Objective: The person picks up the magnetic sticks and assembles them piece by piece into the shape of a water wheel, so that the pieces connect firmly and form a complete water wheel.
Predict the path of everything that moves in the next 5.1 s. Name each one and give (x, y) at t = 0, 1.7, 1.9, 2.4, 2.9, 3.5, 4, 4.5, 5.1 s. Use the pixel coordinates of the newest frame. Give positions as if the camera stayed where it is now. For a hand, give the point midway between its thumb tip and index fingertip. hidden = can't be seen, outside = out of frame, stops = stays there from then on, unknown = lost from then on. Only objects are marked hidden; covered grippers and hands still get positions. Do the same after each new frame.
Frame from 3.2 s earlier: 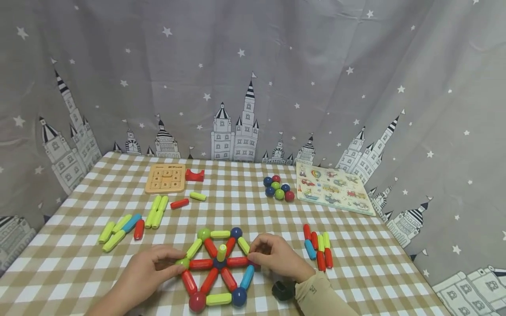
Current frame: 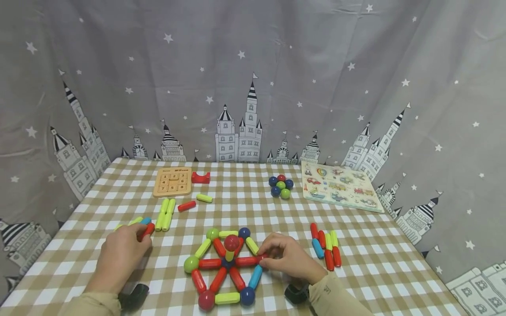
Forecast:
red magnetic stick: (148, 231) (193, 257) stops
lime green magnetic stick: hidden (122, 241) (128, 238) (133, 239) (201, 238) (213, 242) stops
green magnetic ball: (285, 193) (285, 193) (285, 193) (285, 193) (285, 193) (285, 193) (285, 193) (284, 194) (241, 202)
left hand: (139, 232) (110, 243) (114, 242) (124, 237) (185, 235) (199, 238) (187, 260) stops
right hand: (248, 256) (248, 256) (248, 256) (248, 256) (248, 256) (248, 255) (256, 235) (275, 188) (232, 201)

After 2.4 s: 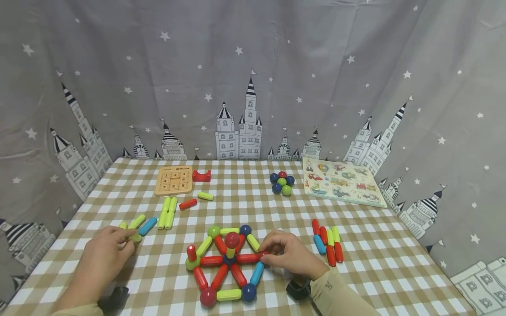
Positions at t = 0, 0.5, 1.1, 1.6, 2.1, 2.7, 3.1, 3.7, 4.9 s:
lime green magnetic stick: (134, 238) (201, 236) (213, 239) stops
green magnetic ball: (286, 190) (286, 190) (286, 190) (286, 190) (285, 191) (242, 200) (190, 242) (194, 245) (194, 245)
left hand: (126, 236) (185, 233) (200, 236) (188, 258) (187, 258) (189, 257) (187, 257) (187, 260) (114, 226)
right hand: (249, 254) (249, 253) (249, 252) (257, 232) (276, 185) (232, 199) (178, 239) (232, 210) (250, 241)

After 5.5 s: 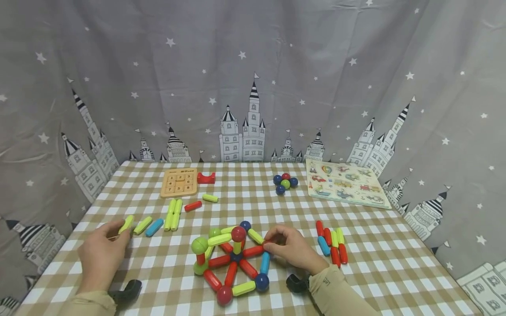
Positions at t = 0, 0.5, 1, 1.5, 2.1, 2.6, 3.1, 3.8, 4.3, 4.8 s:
lime green magnetic stick: (126, 225) (187, 249) (206, 217) (215, 221) (212, 222) stops
lime green magnetic stick: (143, 226) (143, 226) (143, 226) (143, 226) (143, 226) (144, 223) (166, 209) (228, 225) (229, 222) (229, 222)
left hand: (120, 225) (183, 246) (202, 218) (211, 226) unknown

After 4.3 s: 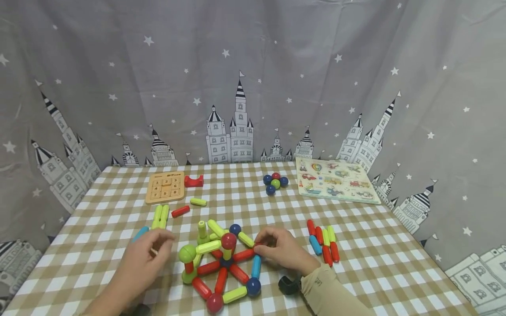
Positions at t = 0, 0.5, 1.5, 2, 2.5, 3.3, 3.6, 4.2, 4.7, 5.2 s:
lime green magnetic stick: (216, 228) (216, 228) (216, 228) (216, 228) (210, 226) (201, 237) stops
dark blue magnetic ball: (270, 190) (270, 190) (231, 193) (202, 214) (202, 214) (185, 249) stops
left hand: (170, 237) (182, 265) (184, 261) (182, 260) (182, 261) (182, 266) (180, 275) (180, 255) (128, 232) (136, 230)
right hand: (245, 245) (247, 249) (225, 192) (197, 207) (200, 216) (244, 248) (246, 243) (248, 255) (248, 243) (248, 243)

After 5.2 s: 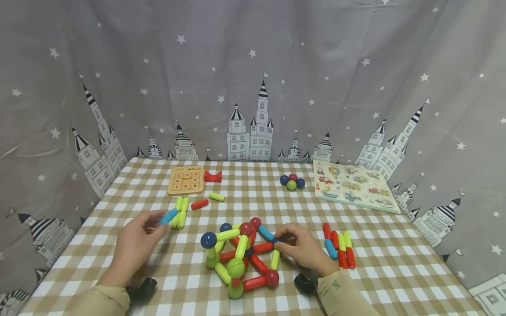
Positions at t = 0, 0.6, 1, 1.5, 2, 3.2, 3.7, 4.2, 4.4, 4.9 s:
light blue magnetic stick: (168, 217) (223, 218) (224, 219) (220, 224) stops
lime green magnetic stick: (217, 197) (217, 197) (217, 197) (219, 197) (226, 195) (229, 222) stops
green magnetic ball: (292, 185) (292, 185) (292, 185) (292, 185) (292, 185) (292, 185) (292, 185) (285, 187) (282, 193) (218, 198)
left hand: (161, 220) (219, 224) (215, 219) (213, 195) (221, 197) (202, 257) (210, 263) stops
right hand: (265, 240) (265, 240) (265, 239) (265, 239) (266, 238) (264, 239) (280, 191) (275, 186) (270, 192) (215, 199)

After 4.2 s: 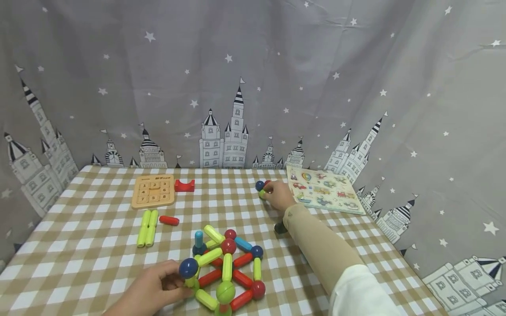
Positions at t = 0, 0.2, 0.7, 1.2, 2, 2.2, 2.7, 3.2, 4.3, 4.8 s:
green magnetic ball: (263, 194) (261, 201) (201, 213) (187, 232) (204, 247) stops
left hand: (186, 284) (186, 284) (184, 285) (184, 286) (186, 284) (191, 286) (195, 296) (180, 285) (185, 270) (188, 277)
right hand: (252, 193) (247, 200) (192, 211) (182, 227) (243, 252) (241, 244) (246, 257) (255, 254) (248, 283) (250, 283)

